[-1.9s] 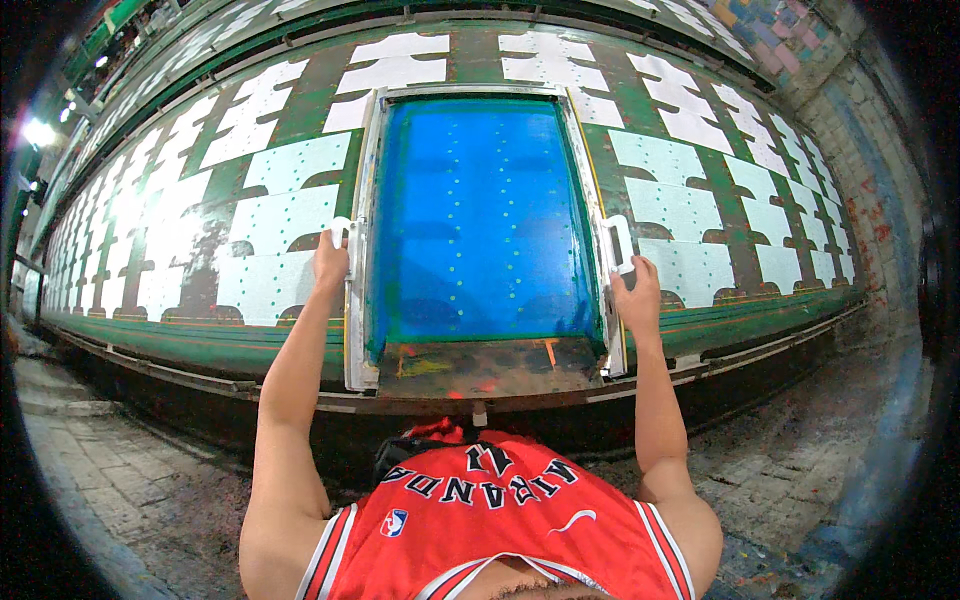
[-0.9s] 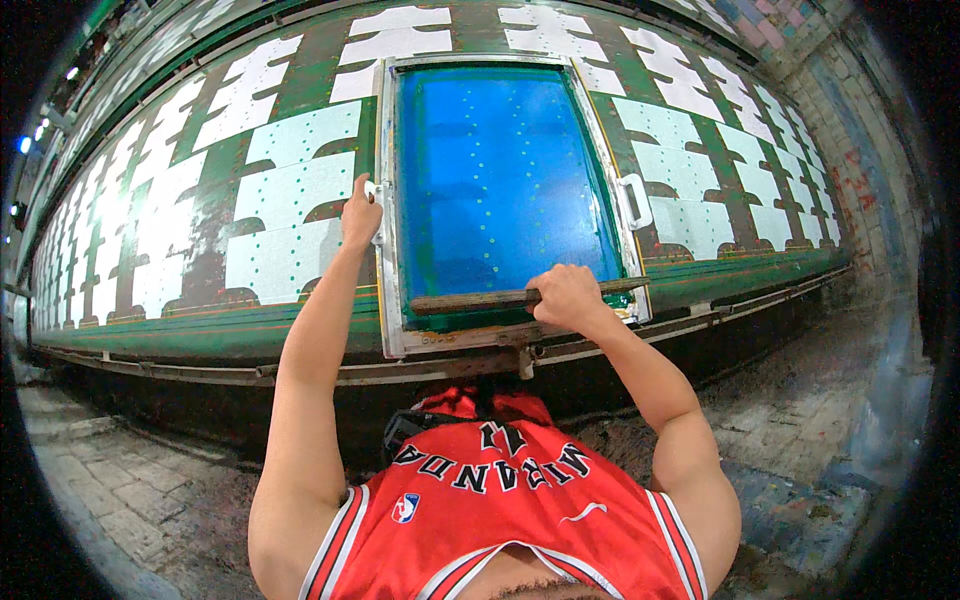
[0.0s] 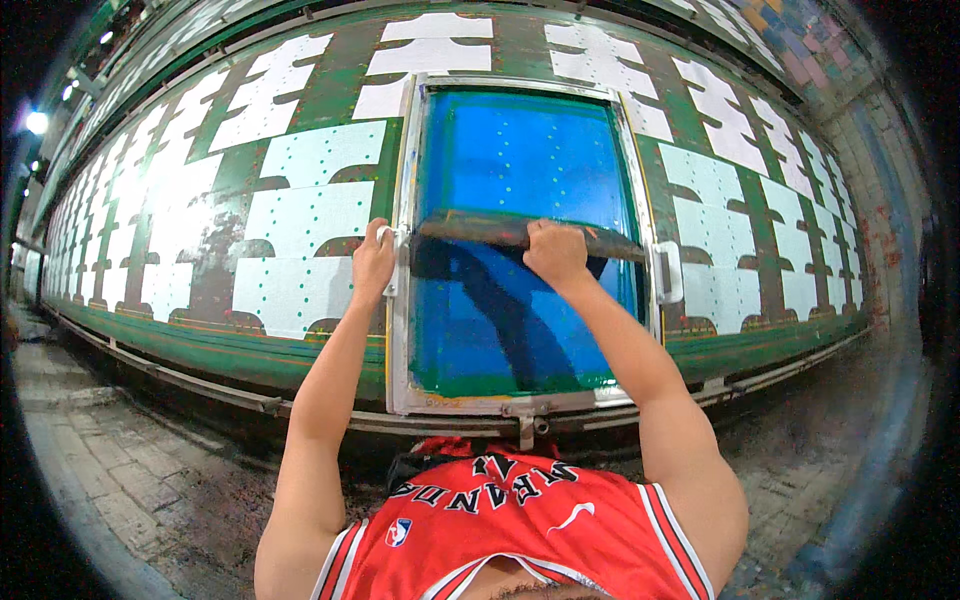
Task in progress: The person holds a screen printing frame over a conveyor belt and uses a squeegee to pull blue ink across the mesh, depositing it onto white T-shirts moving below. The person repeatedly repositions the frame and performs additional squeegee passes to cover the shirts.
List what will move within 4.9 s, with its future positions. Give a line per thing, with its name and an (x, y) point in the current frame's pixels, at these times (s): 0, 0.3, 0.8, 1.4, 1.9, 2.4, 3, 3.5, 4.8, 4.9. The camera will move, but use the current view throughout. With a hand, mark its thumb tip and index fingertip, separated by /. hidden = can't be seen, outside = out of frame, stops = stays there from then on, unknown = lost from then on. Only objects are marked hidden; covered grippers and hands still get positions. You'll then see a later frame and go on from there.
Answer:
screen printing frame with blue mesh: (528, 240) (522, 235) (513, 238) (513, 221) (512, 220) (498, 212) (474, 220) (470, 215) (447, 174) (448, 178)
paint-stained wooden squeegee: (533, 237) (534, 149) (538, 97) (534, 177) (519, 353) (509, 359) (474, 368) (466, 367) (422, 341) (422, 351)
left hand: (390, 230)/(383, 219) (384, 243)/(381, 232) (385, 251)/(379, 239) (379, 226)/(374, 213) (379, 220)/(374, 195) (359, 216)/(344, 205) (337, 226)/(322, 223) (320, 219)/(305, 214) (289, 177)/(290, 159) (287, 182)/(289, 163)
right hand: (535, 246)/(538, 235) (533, 153)/(537, 148) (549, 99)/(552, 94) (547, 181)/(544, 178) (534, 361)/(531, 341) (549, 385)/(525, 349) (603, 265)/(620, 249) (598, 251)/(611, 250) (612, 221)/(630, 214) (614, 226)/(631, 218)

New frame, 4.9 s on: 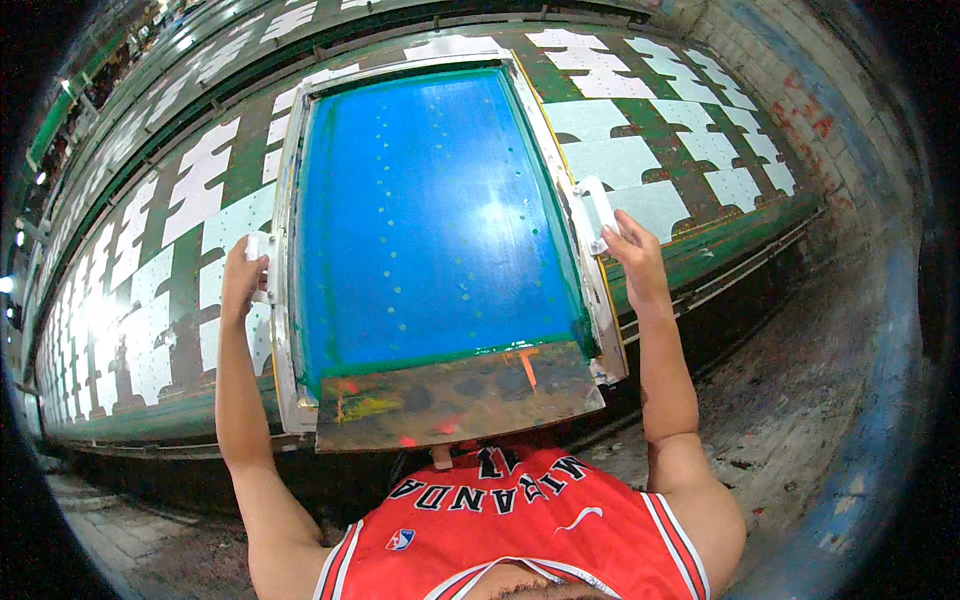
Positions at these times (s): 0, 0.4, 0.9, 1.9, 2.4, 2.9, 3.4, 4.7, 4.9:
screen printing frame with blue mesh: (432, 220) (423, 229) (429, 233) (457, 274) (470, 275) stops
paint-stained wooden squeegee: (458, 397) (449, 413) (471, 397) (497, 407) (510, 403) (513, 402) (515, 402) (494, 277) (475, 229)
left hand: (266, 260)/(262, 240) (260, 266)/(253, 247) (275, 278)/(269, 250) (331, 316)/(315, 298) (348, 316)/(332, 297) (353, 320)/(336, 301) (358, 316)/(343, 288) (356, 321)/(347, 294) (356, 333)/(344, 306)
right hand: (604, 227)/(613, 214) (601, 235)/(610, 220) (603, 219)/(612, 205) (597, 272)/(603, 259) (610, 269)/(614, 260) (593, 282)/(608, 263) (549, 416)/(526, 400) (501, 284)/(501, 276) (484, 233)/(484, 227)

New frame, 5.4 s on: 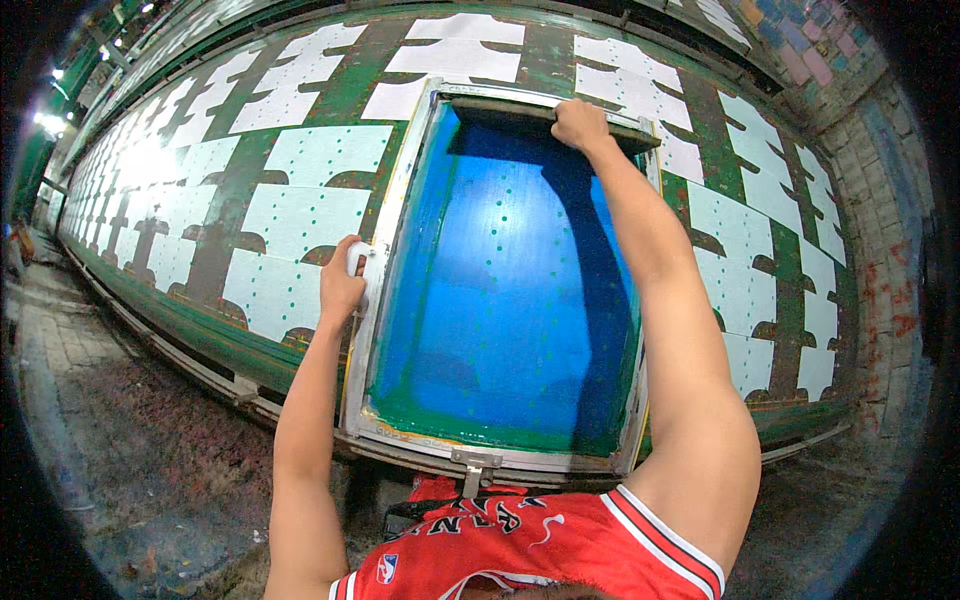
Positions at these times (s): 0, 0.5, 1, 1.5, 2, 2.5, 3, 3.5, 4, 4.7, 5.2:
screen printing frame with blue mesh: (518, 267) (523, 268) (518, 259) (520, 247) (501, 238) (498, 247) (495, 242) (495, 232) (527, 228) (485, 266) (515, 230)
paint-stained wooden squeegee: (555, 120) (567, 125) (536, 272) (496, 408) (470, 403) (462, 400) (456, 400) (448, 402) (469, 413) (425, 438) (487, 392)
left hand: (359, 272)/(359, 238) (363, 277)/(365, 237) (368, 244)/(366, 217) (369, 224)/(370, 198) (349, 220)/(344, 198) (338, 225)/(325, 218) (328, 228)/(319, 223) (295, 205)/(294, 204) (324, 196)/(324, 190) (299, 225)/(298, 222) (332, 201)/(334, 193)
right hand: (562, 125)/(565, 121) (573, 131)/(577, 128) (546, 278)/(545, 275) (498, 426)/(500, 406) (592, 381)/(603, 351) (625, 318)/(637, 302) (624, 316)/(637, 300) (627, 311)/(642, 289) (669, 335)/(681, 310) (624, 367)/(629, 348) (662, 294)/(663, 276)

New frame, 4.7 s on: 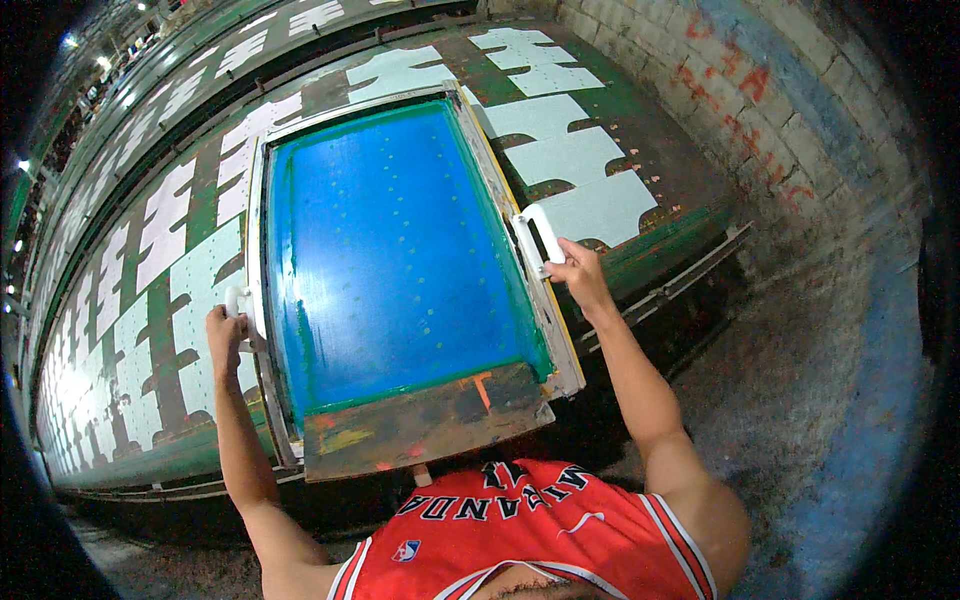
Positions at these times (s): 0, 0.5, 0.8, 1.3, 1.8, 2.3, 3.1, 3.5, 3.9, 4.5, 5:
screen printing frame with blue mesh: (390, 255) (402, 219) (423, 203) (424, 203) (418, 205) (407, 209) (411, 203) (417, 194) (412, 188) (418, 200) (409, 201)
paint-stained wooden squeegee: (427, 424) (458, 359) (480, 342) (481, 346) (479, 349) (478, 343) (458, 353) (472, 347) (468, 350) (482, 354) (474, 354)
left hand: (241, 316)/(240, 314) (257, 281)/(255, 275) (262, 271)/(267, 272) (259, 283)/(250, 279) (263, 292)/(254, 284) (263, 276)/(254, 269) (250, 269)/(246, 265) (267, 275)/(264, 271) (266, 275)/(264, 271) (280, 282)/(275, 279) (277, 278)/(270, 275)
right hand: (548, 261)/(545, 247) (553, 196)/(547, 183) (566, 183)/(553, 175) (561, 179)/(555, 162) (550, 173)/(543, 162) (615, 274)/(616, 278) (548, 196)/(544, 200) (562, 186)/(558, 186) stops

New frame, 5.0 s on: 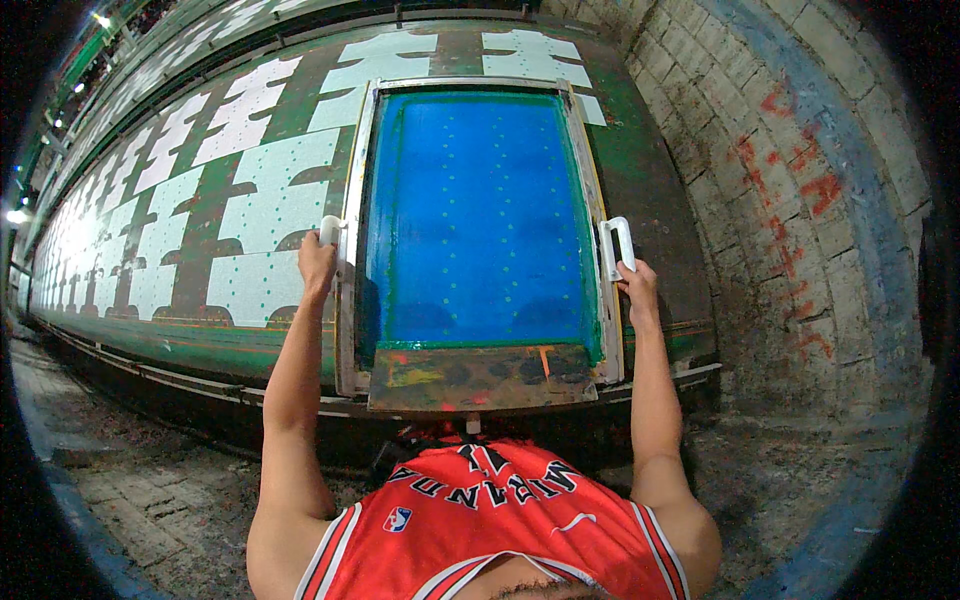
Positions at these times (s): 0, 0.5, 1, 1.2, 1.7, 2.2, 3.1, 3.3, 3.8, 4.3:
screen printing frame with blue mesh: (477, 225) (509, 250) (497, 242) stops
paint-stained wooden squeegee: (482, 378) (514, 390) (507, 385) (512, 385) (514, 383) (518, 361) stops
left hand: (329, 243)/(322, 236) (359, 266)/(348, 258) (362, 252)/(351, 229) (361, 249)/(357, 225) stops
right hand: (619, 261)/(617, 259) (633, 286)/(649, 274) (529, 431)/(524, 389) (544, 421)/(526, 385) (552, 414)/(526, 385) (552, 376)/(535, 361) (534, 369)/(524, 352) (535, 370)/(525, 353) (528, 376)/(523, 359) (528, 373)/(519, 353)

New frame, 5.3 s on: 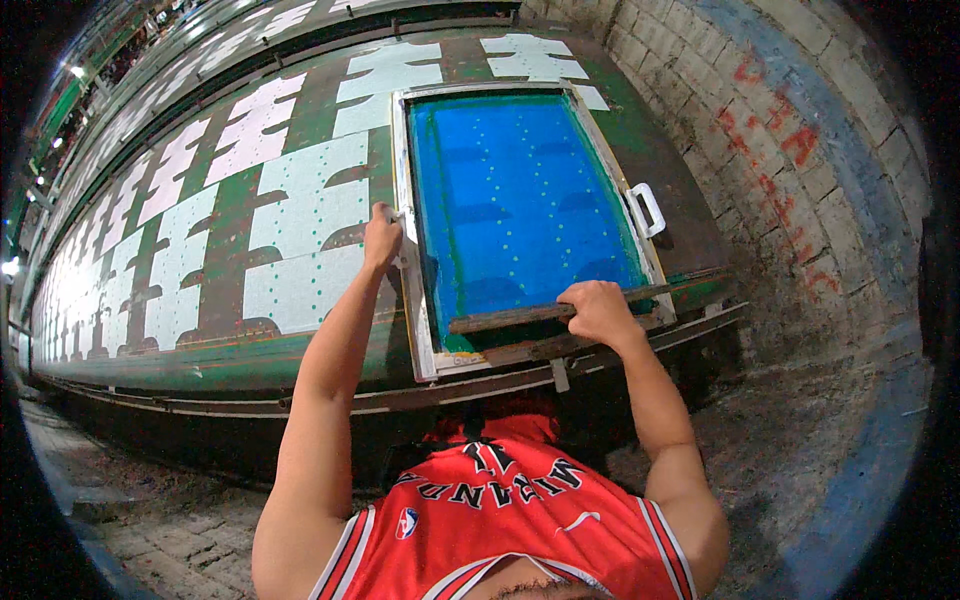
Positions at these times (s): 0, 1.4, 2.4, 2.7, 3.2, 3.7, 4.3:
paint-stained wooden squeegee: (558, 312) (559, 321) (519, 128) (512, 102) (514, 99) (500, 111) (543, 301)
left hand: (393, 222)/(384, 205) (388, 220)/(380, 204) (391, 245)/(384, 221) (392, 247)/(386, 217) (391, 250)/(385, 223) (394, 246)/(388, 219) (379, 239)/(375, 212)
right hand: (576, 318)/(562, 301) (573, 333)/(568, 316) (525, 128)/(520, 124) (516, 101)/(514, 99) (520, 98)/(515, 95) (507, 109)/(505, 107) (551, 309)/(546, 298)

